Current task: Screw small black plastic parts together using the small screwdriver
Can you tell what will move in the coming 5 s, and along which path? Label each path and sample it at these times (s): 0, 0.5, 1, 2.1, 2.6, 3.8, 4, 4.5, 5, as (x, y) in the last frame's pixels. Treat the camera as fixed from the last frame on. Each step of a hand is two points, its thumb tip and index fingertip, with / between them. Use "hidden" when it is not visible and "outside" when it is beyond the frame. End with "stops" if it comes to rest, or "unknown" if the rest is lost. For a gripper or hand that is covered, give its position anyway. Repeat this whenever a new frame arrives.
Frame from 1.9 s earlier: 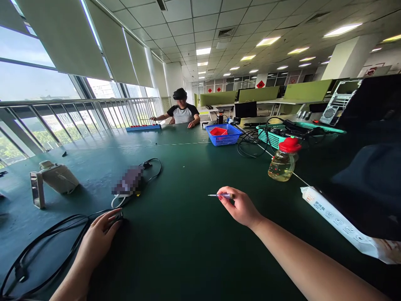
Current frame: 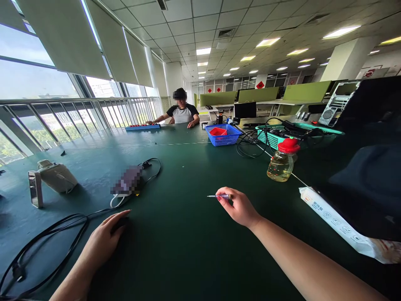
small screwdriver: (221, 196) (221, 196) (225, 190) (213, 199) (214, 200) (215, 200) (214, 201) (213, 206) (214, 204)
black plastic housing: (120, 223) (129, 216) (201, 185) (199, 188) stops
left hand: (125, 225)/(128, 210) (138, 215)/(136, 203) (203, 188)/(204, 179) (203, 192)/(203, 180) (202, 193)/(206, 182) stops
right hand: (218, 196)/(217, 198) (219, 196)/(215, 196) (222, 189)/(219, 190) (214, 202)/(207, 201) (213, 202)/(208, 203) (213, 200)/(208, 201) (213, 202)/(208, 203) (211, 208)/(207, 208) (211, 205)/(207, 205)

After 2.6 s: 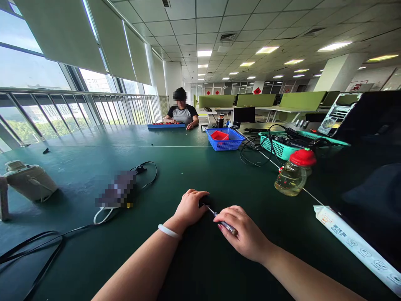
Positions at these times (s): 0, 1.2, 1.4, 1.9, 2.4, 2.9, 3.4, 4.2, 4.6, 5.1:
small screwdriver: (222, 222) (224, 222) (223, 223) (221, 228) (222, 227) (222, 225) (222, 224) (223, 225) (222, 228) (223, 230)
right hand: (222, 224)/(215, 224) (222, 222)/(216, 223) (221, 224)/(215, 225) (219, 230)/(213, 230) (219, 228)/(214, 226) (222, 226)/(211, 215) (221, 226)/(211, 216) (223, 224)/(216, 221) (219, 229)/(214, 231) (217, 231)/(217, 234)

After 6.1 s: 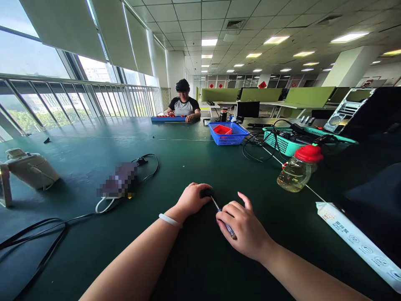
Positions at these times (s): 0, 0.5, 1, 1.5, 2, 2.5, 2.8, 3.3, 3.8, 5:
small screwdriver: (224, 219) (225, 220) (225, 219) (226, 219) (226, 219) (225, 218) (225, 218) (229, 211) (241, 197) (235, 216)
black plastic housing: (206, 193) (207, 194) (207, 194) (207, 193) (207, 193) (206, 193) (205, 193) (208, 194) (208, 195) (213, 201)
left hand: (210, 199)/(212, 189) (211, 199)/(212, 189) (211, 199)/(212, 190) (211, 200)/(211, 190) (211, 200)/(210, 190) (210, 200)/(211, 187) (211, 201)/(211, 187) (211, 202)/(212, 186) (212, 203)/(215, 188) (218, 212)/(219, 195)
right hand: (221, 219)/(218, 223) (221, 218)/(219, 223) (221, 218)/(219, 222) (222, 217)/(220, 223) (222, 217)/(220, 222) (221, 217)/(219, 221) (222, 217)/(219, 221) (226, 209)/(221, 211) (235, 194)/(233, 197) (227, 211)/(228, 217)

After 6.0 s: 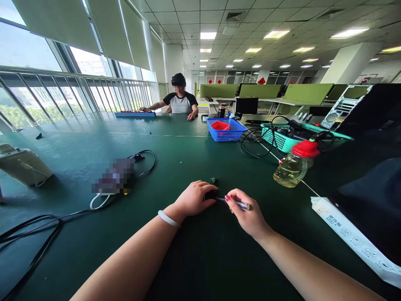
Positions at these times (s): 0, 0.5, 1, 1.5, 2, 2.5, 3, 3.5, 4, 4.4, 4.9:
small screwdriver: (236, 203) (243, 189) (229, 191) (232, 194) (233, 189) (234, 194) (232, 193) (231, 194) (230, 195) stops
black plastic housing: (211, 195) (205, 183) (205, 189) (205, 192) (206, 195) (152, 230) (82, 207) (81, 223) (83, 225) (82, 219) (78, 218)
left hand: (216, 203)/(218, 190) (208, 187)/(212, 176) (210, 188)/(206, 190) (205, 196)/(208, 180) (211, 197)/(211, 194) (159, 232)/(161, 224) (91, 206)/(91, 198) (83, 217)/(86, 208) (83, 218)/(90, 210) (80, 218)/(84, 205) (83, 217)/(79, 205)
right hand: (226, 196)/(229, 204) (236, 186)/(236, 188) (226, 190)/(225, 187) (231, 190)/(227, 192) (234, 187)/(230, 189) (233, 194)/(229, 194) (232, 195)/(228, 194) (230, 195)/(226, 195) (229, 196)/(226, 196) stops

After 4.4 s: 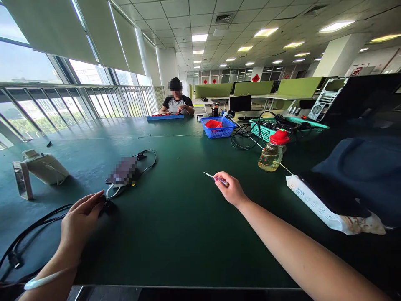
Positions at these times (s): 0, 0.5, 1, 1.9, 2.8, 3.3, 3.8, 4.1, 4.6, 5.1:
black plastic housing: (102, 203) (99, 202) (103, 205) (100, 203) (96, 205) (97, 204) (106, 206) stops
left hand: (101, 201)/(102, 193) (103, 201)/(98, 193) (103, 204)/(106, 196) (103, 201)/(105, 193) (100, 200)/(101, 196) (98, 201)/(97, 192) (102, 204)/(110, 195) (112, 204)/(111, 194) (115, 206)/(111, 195) (103, 206)/(110, 194)

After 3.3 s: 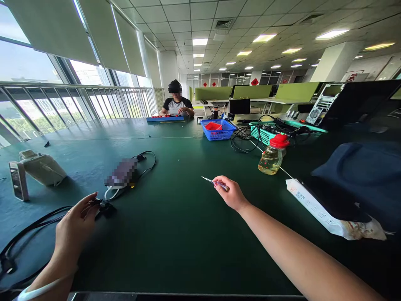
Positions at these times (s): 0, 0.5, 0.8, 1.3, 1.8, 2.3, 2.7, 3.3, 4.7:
black plastic housing: (94, 206) (103, 208) (103, 210) (106, 211) (106, 209) (107, 209) (107, 212) (102, 213) (113, 207)
left hand: (95, 203)/(95, 194) (99, 206)/(108, 197) (110, 207)/(108, 196) (113, 208)/(109, 196) (101, 209)/(108, 196) (104, 206)/(107, 198) (103, 205)/(105, 201) (100, 209)/(101, 204) (114, 210)/(119, 202)

